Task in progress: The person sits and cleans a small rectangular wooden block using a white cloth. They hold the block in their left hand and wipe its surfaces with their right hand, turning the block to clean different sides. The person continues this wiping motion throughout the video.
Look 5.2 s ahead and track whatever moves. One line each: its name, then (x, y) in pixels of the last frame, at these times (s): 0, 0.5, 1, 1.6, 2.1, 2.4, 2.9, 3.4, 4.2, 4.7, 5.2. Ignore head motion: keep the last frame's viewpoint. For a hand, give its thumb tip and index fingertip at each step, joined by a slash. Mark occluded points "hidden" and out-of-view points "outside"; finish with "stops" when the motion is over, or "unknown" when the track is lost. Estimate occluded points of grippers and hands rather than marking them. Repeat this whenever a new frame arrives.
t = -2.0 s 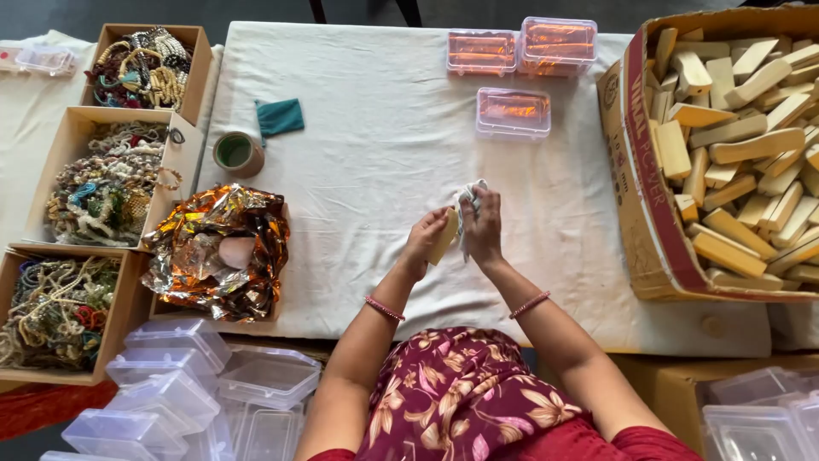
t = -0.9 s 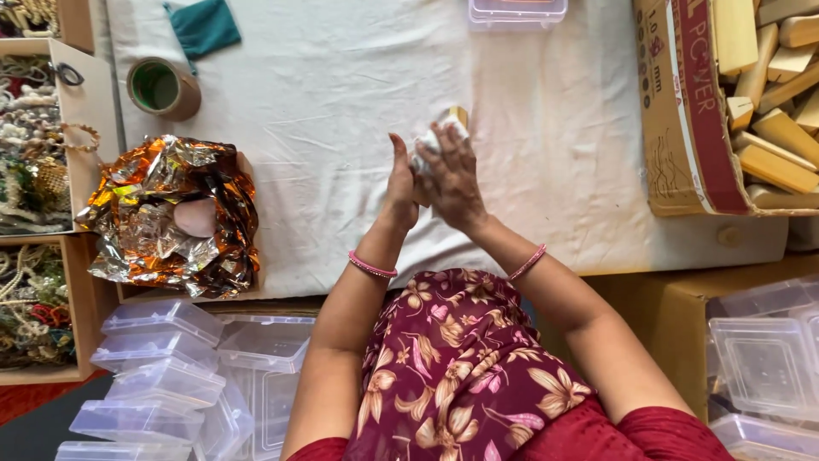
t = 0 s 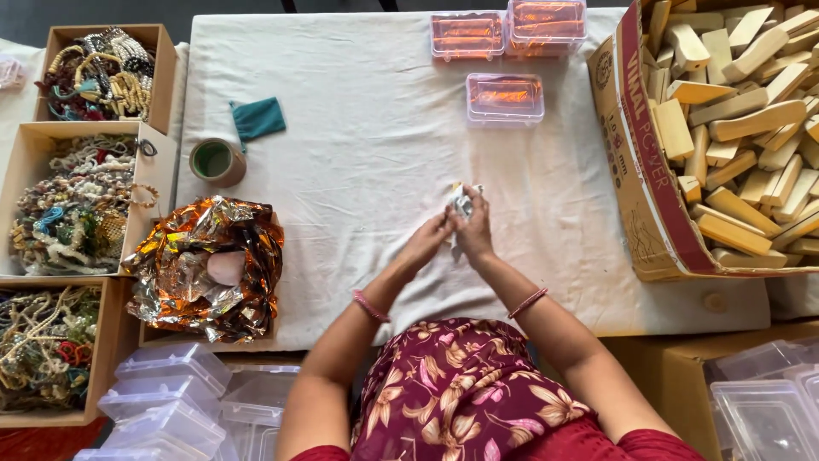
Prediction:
white cloth: (462, 205) (461, 221) (461, 224) (444, 196) (467, 209) (451, 203) (426, 252) (421, 219) (422, 221) (435, 205) (419, 225)
small rectangular wooden block: hidden (454, 244) (452, 249) (430, 224) (450, 212) (439, 239) (409, 224) (412, 240) stops
left hand: (453, 221)/(455, 218) outside/(460, 403) (388, 430)/(471, 353) (429, 199)/(434, 190) (454, 219)/(448, 199) (423, 205)/(451, 208) (386, 209)/(401, 201) (396, 211)/(419, 212) stops
right hand: (451, 208)/(462, 187) (449, 227)/(455, 207) (449, 232)/(455, 211) (435, 203)/(440, 179) (461, 211)/(450, 203) (444, 215)/(463, 190) (437, 250)/(424, 252) (423, 230)/(418, 212) (421, 239)/(408, 239) (432, 226)/(424, 215) (427, 242)/(409, 241)

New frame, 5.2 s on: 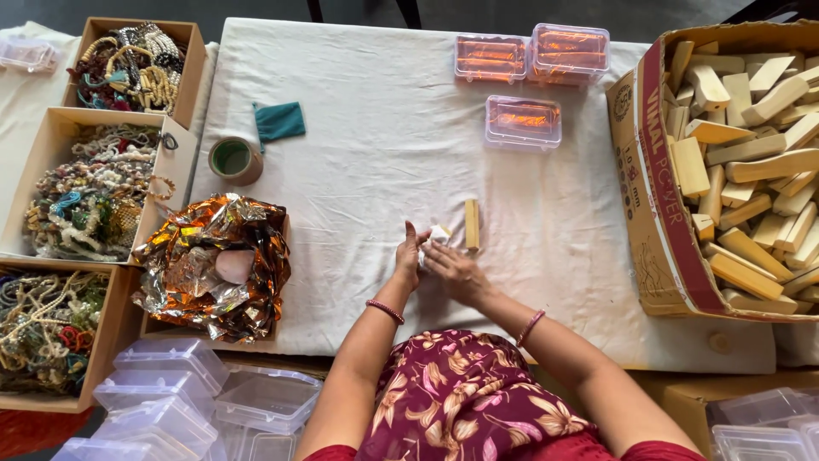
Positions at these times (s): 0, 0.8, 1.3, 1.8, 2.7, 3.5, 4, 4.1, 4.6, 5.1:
white cloth: (435, 239) (438, 237) (434, 231) (444, 227) (436, 236) (428, 242) (450, 219) (431, 240) (431, 249) (457, 222)
small rectangular wooden block: (429, 250) (426, 252) (428, 255) (430, 257) (426, 252) (429, 246) (431, 243) (434, 241) (451, 234) (439, 242)
left hand: (407, 222)/(431, 232) (418, 222)/(438, 234) (408, 221)/(442, 238) (408, 220)/(441, 240) (424, 224)/(439, 237) (415, 223)/(432, 234) (410, 221)/(437, 235) (410, 219)/(438, 235) (430, 233)/(444, 237) (431, 230)/(442, 227)
right hand: (441, 257)/(423, 254) (453, 245)/(436, 237) (430, 257)/(420, 250) (438, 242)/(435, 240) (440, 242)/(436, 233) (436, 254)/(428, 248) (444, 234)/(440, 230) (431, 256)/(423, 252) (441, 262)/(434, 263) (458, 240)/(451, 229)

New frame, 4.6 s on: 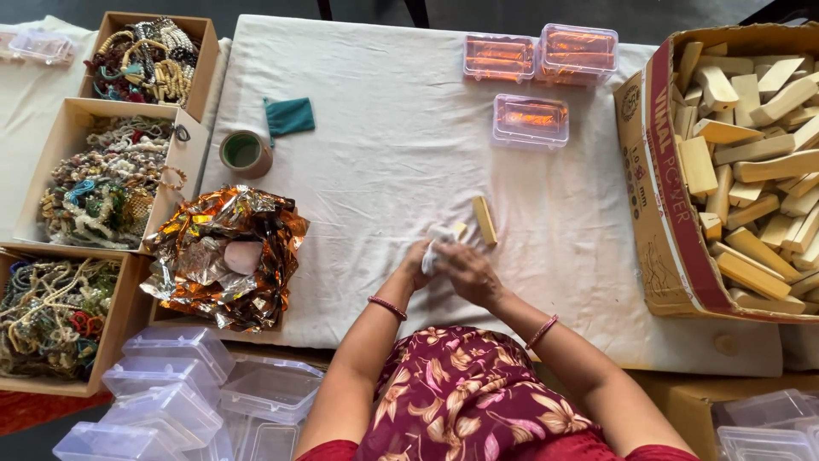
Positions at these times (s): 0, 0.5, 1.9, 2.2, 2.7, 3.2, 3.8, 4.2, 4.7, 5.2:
white cloth: (435, 248) (461, 222) (470, 241) (456, 238) (471, 235) (458, 235) (473, 223) (455, 237) (470, 220) (455, 235)
small rectangular wooden block: (454, 234) (442, 242) (432, 212) stops
small rectangular wooden block: (485, 220) (485, 220) (464, 224) hidden hidden hidden (449, 248) (472, 233) (449, 242) (449, 242)
left hand: (433, 233)/(448, 237) (435, 230)/(445, 227) (463, 234)/(464, 221) (426, 228)/(450, 236) (451, 255)/(452, 237) (426, 229)/(440, 234) (420, 235)/(441, 245) (422, 231)/(437, 247) (420, 231)/(441, 241) (421, 231)/(437, 247)
right hand: (444, 262)/(438, 262) (462, 240)/(455, 229) (461, 252)/(470, 239) (456, 251)/(455, 241) (466, 255)/(463, 246) (451, 254)/(452, 243) (457, 243)/(465, 232) (443, 267)/(444, 249) (456, 238)/(461, 226) (443, 265)/(446, 243)

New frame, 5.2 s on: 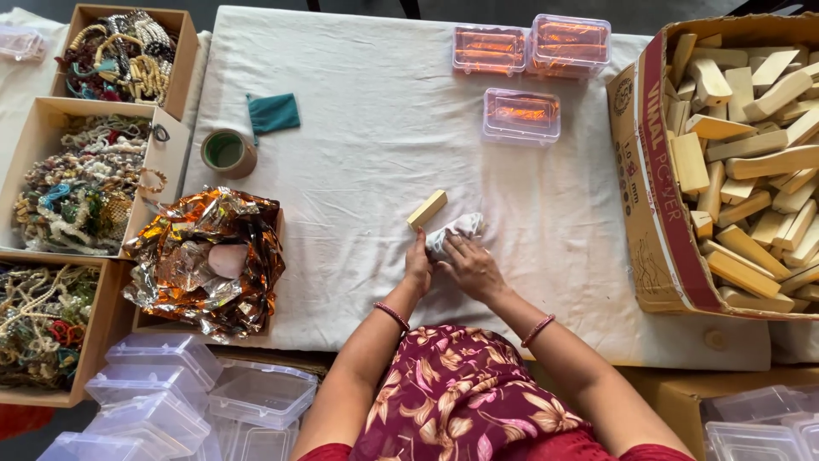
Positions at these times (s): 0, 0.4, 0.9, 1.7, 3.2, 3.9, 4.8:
white cloth: (453, 233) (462, 227) (476, 221) (456, 238) (462, 233) (464, 225) (468, 221)
small rectangular wooden block: (448, 240) (449, 240) (449, 240) (473, 235) hidden (442, 249) (443, 243)
left hand: (419, 228)/(434, 244) (423, 228)/(439, 238) (435, 255)/(438, 226) (432, 252)/(436, 221) (438, 242)/(445, 248) (434, 235)/(445, 251) (428, 239)/(442, 257)
right hand: (441, 263)/(444, 241) (453, 244)/(455, 233) (470, 236)/(468, 229) (450, 260)/(444, 256) (466, 254)/(457, 238) (468, 236)/(460, 229) (471, 237)/(461, 223)

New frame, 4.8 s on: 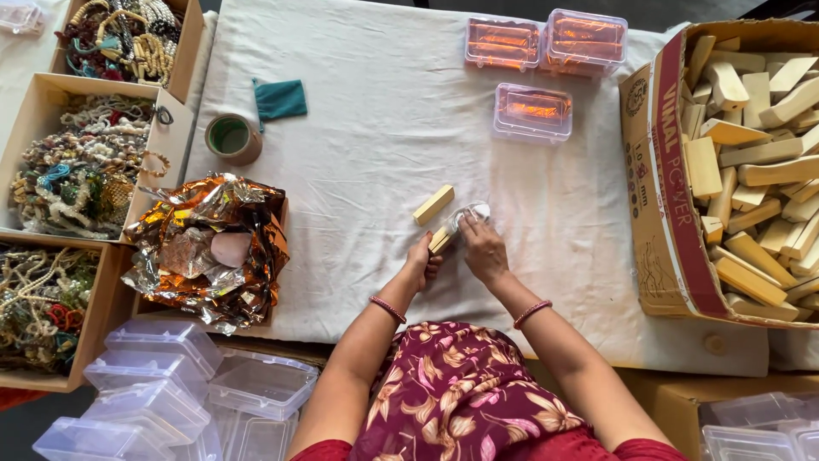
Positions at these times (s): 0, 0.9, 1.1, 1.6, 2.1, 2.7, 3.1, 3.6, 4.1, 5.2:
white cloth: (470, 215) (472, 217) (486, 214) (458, 221) (463, 213) (468, 213) (455, 232) (452, 242) (456, 215) (451, 223)
small rectangular wooden block: (434, 204) (434, 204) (434, 204) (434, 204) (434, 204) (434, 204) (438, 208) (445, 220) (439, 231) (442, 219)
small rectangular wooden block: (443, 237) (445, 232) (452, 227) hidden hidden (448, 237) (476, 214) (485, 214) stops
left hand: (428, 232)/(442, 251) (455, 242)/(450, 220) (445, 242)/(436, 217) (434, 233)/(439, 225) (430, 225)/(438, 228) (427, 223)/(439, 227) (430, 227)/(429, 201) (437, 215)/(451, 217) (429, 218)/(439, 215) (411, 216)/(441, 220)
right hand: (472, 232)/(462, 218) (473, 242)/(463, 230) (478, 234)/(472, 224) (460, 238)/(443, 230) (436, 256)/(446, 217) (459, 222)/(465, 211) (458, 245)/(448, 241) (446, 261)/(437, 254) (439, 232)/(441, 213) (425, 265)/(424, 238)

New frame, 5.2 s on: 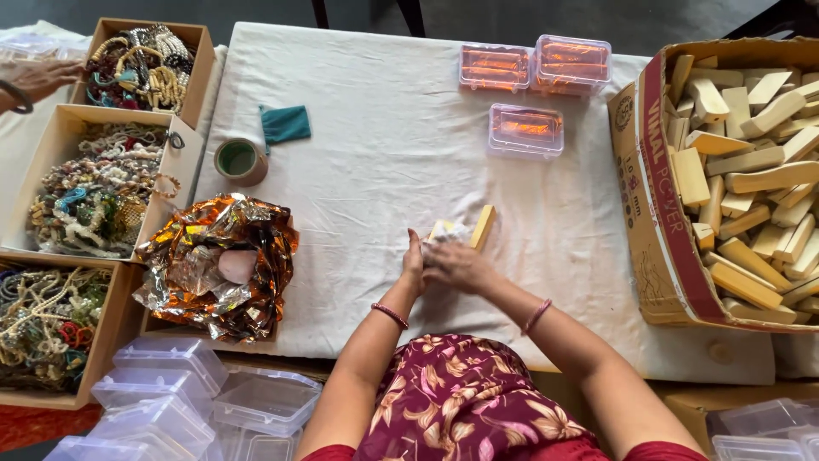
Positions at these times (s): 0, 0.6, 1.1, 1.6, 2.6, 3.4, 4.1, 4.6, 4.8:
white cloth: (449, 234) (452, 237) (456, 226) (453, 244) (440, 230) (473, 230) (464, 242) stops
small rectangular wooden block: (482, 227) (482, 227) (482, 227) (482, 227) (482, 227) (467, 220) (457, 224) (452, 227) (459, 223)
left hand: (410, 229)/(440, 232) (415, 225)/(438, 238) (413, 225)/(440, 234) (416, 226)/(440, 233) (410, 225)/(434, 246) (434, 235)/(434, 240) (443, 235)/(453, 237) (443, 241)/(441, 227) (445, 243)/(450, 221)
right hand: (424, 275)/(423, 249) (418, 279)/(428, 245) (427, 246)/(440, 226) (443, 256)/(436, 241) (427, 241)/(431, 230) (467, 244)/(478, 219) (455, 249)/(466, 231) (454, 250)/(465, 239) (452, 246)/(463, 238)

